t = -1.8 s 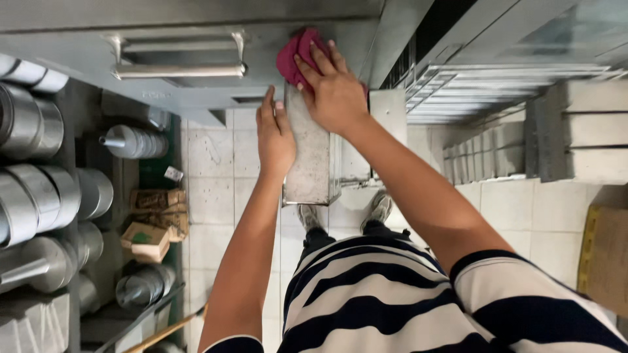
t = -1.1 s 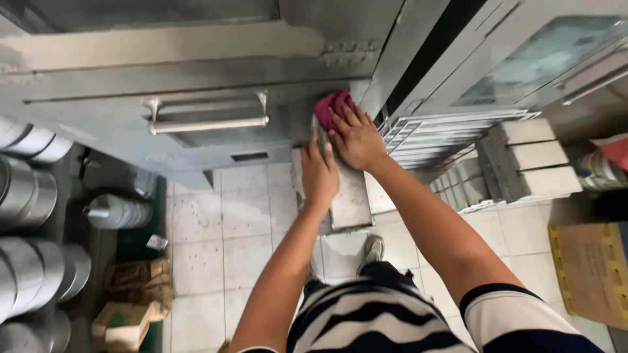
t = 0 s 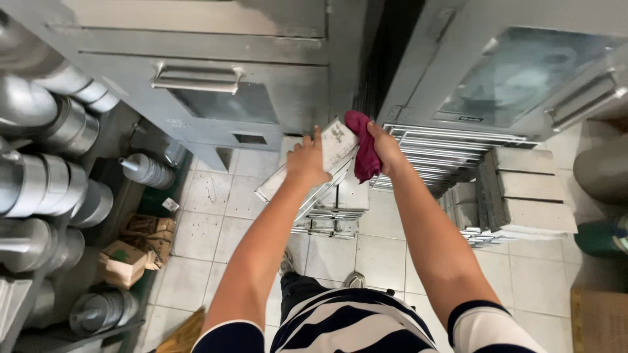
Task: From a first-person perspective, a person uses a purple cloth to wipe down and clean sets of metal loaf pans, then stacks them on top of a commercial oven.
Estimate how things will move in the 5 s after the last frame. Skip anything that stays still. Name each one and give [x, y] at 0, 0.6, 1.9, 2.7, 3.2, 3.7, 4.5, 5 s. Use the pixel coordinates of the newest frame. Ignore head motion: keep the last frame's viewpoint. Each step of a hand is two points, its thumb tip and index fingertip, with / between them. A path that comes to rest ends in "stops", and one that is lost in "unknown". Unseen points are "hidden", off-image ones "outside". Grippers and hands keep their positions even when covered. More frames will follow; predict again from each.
purple cloth: [364, 147] [377, 165] [362, 196] [371, 191] [370, 188] [374, 154] [374, 170] [375, 213]
set of metal loaf pans: [312, 167] [321, 163] [308, 151] [322, 160] [323, 160] [322, 153] [324, 144] [328, 159]
left hand: [328, 181]/[316, 129] [316, 177]/[333, 130] [331, 164]/[333, 124] [340, 177]/[341, 134] [340, 178]/[342, 134] [341, 170]/[342, 128] [346, 158]/[346, 119] [344, 181]/[348, 134]
right hand: [365, 120]/[363, 128] [382, 151]/[374, 150] [374, 169]/[373, 167] [377, 177]/[377, 182] [372, 184]/[371, 180] [379, 163]/[375, 157] [376, 174]/[376, 171] [383, 206]/[382, 211]

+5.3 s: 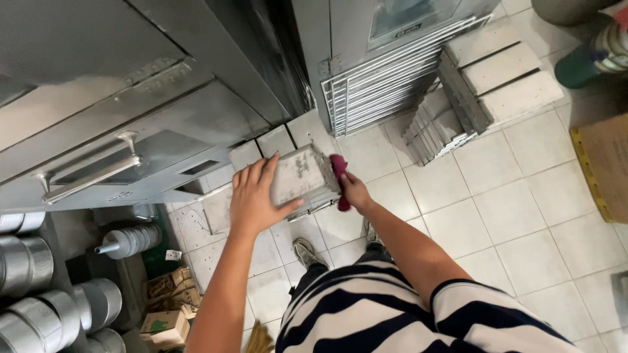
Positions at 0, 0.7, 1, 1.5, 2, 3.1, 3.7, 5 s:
purple cloth: [339, 180] [317, 154] [325, 167] [373, 171] [329, 183] [256, 182] [228, 173] [319, 136]
set of metal loaf pans: [273, 189] [269, 188] [264, 188] [257, 173] [254, 182] [227, 185] [231, 188] [242, 184]
left hand: [302, 204]/[277, 153] [292, 206]/[276, 152] [292, 205]/[272, 152] [237, 194]/[262, 157] [242, 199]/[269, 188] [248, 203]/[195, 184] [246, 208]/[199, 186] [252, 207]/[209, 183]
right hand: [340, 172]/[341, 173] [326, 171]/[318, 159] [323, 167]/[320, 154] [381, 158]/[378, 152] [329, 177]/[331, 164] [253, 196]/[255, 177] [235, 194]/[225, 177] [316, 123]/[320, 120]

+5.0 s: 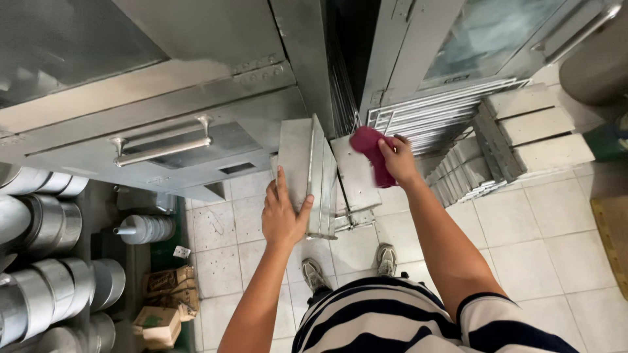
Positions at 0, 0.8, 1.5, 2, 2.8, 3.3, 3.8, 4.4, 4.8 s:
purple cloth: [373, 152] [333, 187] [331, 192] [328, 199] [327, 188] [320, 188] [301, 144] [291, 137] [305, 127]
set of metal loaf pans: [306, 176] [303, 174] [299, 170] [298, 169] [298, 171] [301, 169] [294, 178] [291, 183] [299, 173]
right hand: [374, 140]/[375, 138] [327, 187]/[335, 183] [328, 178]/[338, 178] [324, 189]/[333, 184] [321, 193]/[326, 181] [313, 190]/[320, 168] [300, 151]/[301, 126] [291, 152]/[279, 141] [300, 117]/[297, 107]

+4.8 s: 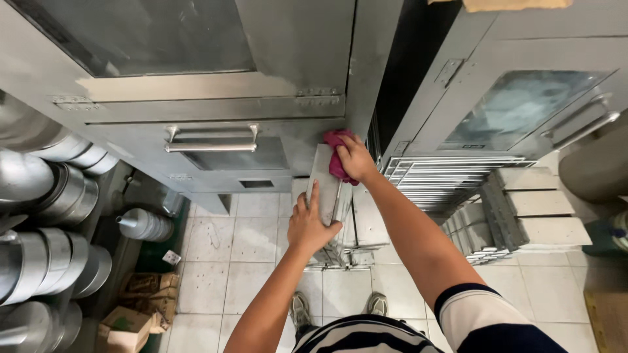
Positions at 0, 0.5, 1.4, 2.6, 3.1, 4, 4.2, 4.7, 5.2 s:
purple cloth: [339, 154] [404, 175] [395, 213] [374, 236] [382, 239] [435, 250] [417, 244] [367, 229] [352, 189]
set of metal loaf pans: [329, 191] [355, 191] [343, 210] [342, 207] [345, 206] [345, 212] [346, 218] [349, 216] [343, 217]
left hand: [339, 225]/[314, 181] [326, 227]/[339, 171] [336, 225]/[333, 182] [332, 226]/[333, 184] [336, 222]/[336, 181] [323, 216]/[356, 199] [322, 208]/[353, 207] [326, 204]/[344, 173] [344, 196]/[320, 172]
right hand: [338, 144]/[336, 136] [416, 154]/[411, 146] [404, 208]/[402, 198] [377, 230]/[372, 226] [389, 234]/[381, 227] [451, 241]/[430, 239] [427, 235]/[414, 233] [366, 227]/[362, 210] [355, 182]/[353, 175]

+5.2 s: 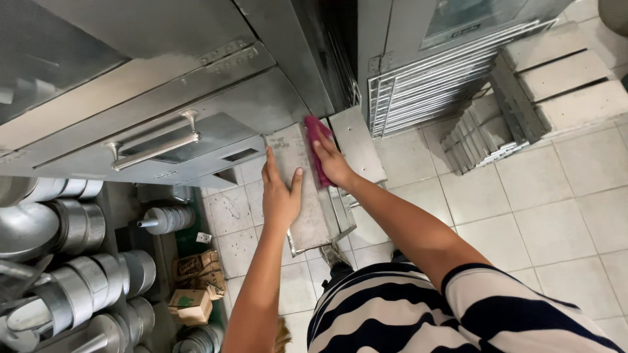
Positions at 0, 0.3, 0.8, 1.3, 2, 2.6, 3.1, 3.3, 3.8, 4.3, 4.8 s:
purple cloth: [317, 147] [326, 159] [320, 176] [333, 212] [336, 197] [325, 176] [323, 149] [311, 151] [289, 144] [284, 135] [310, 187]
set of metal loaf pans: [307, 190] [308, 192] [300, 192] [291, 195] [297, 193] [303, 192] [310, 192] [308, 194] [311, 202] [306, 202] [303, 206]
left hand: [300, 168]/[267, 148] [303, 172]/[269, 151] [284, 177]/[256, 155] [275, 178]/[248, 158] [282, 181]/[256, 160] [292, 179]/[266, 157] [294, 178]/[267, 157] [293, 176]/[267, 155] [285, 174]/[259, 154] [282, 178]/[260, 156] [288, 179]/[266, 156]
right hand: [316, 141]/[315, 130] [326, 143]/[327, 145] [316, 175]/[315, 163] [335, 221]/[326, 210] [330, 193]/[330, 181] [326, 182]/[324, 168] [325, 142]/[321, 138] [314, 149]/[306, 134] [288, 167]/[285, 158] [288, 157]/[281, 144] [307, 215]/[302, 197]

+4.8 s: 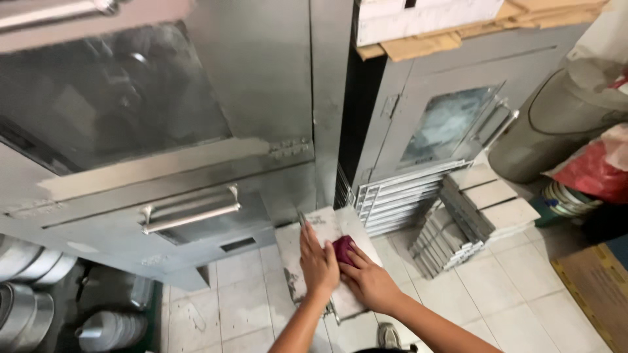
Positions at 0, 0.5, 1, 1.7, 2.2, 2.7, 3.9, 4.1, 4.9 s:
purple cloth: [343, 250] [329, 206] [344, 239] [329, 244] [333, 252] [366, 277] [365, 260] [363, 248] [365, 249]
set of metal loaf pans: [338, 267] [337, 270] [333, 265] [322, 276] [313, 272] [315, 263] [328, 245] [328, 244] [330, 240]
left hand: [327, 241]/[306, 223] [331, 239]/[311, 220] [325, 238]/[304, 221] [316, 252]/[295, 233] [331, 264]/[285, 235] [325, 255]/[293, 215] [347, 266]/[336, 219] [347, 264]/[335, 218] [352, 259]/[338, 215]
right hand: [342, 275]/[335, 260] [332, 217]/[327, 202] [345, 238]/[336, 224] [329, 239]/[324, 226] [332, 247]/[331, 241] [363, 257]/[359, 254] [365, 255]/[360, 252] [364, 238]/[359, 237] [368, 241]/[363, 235]

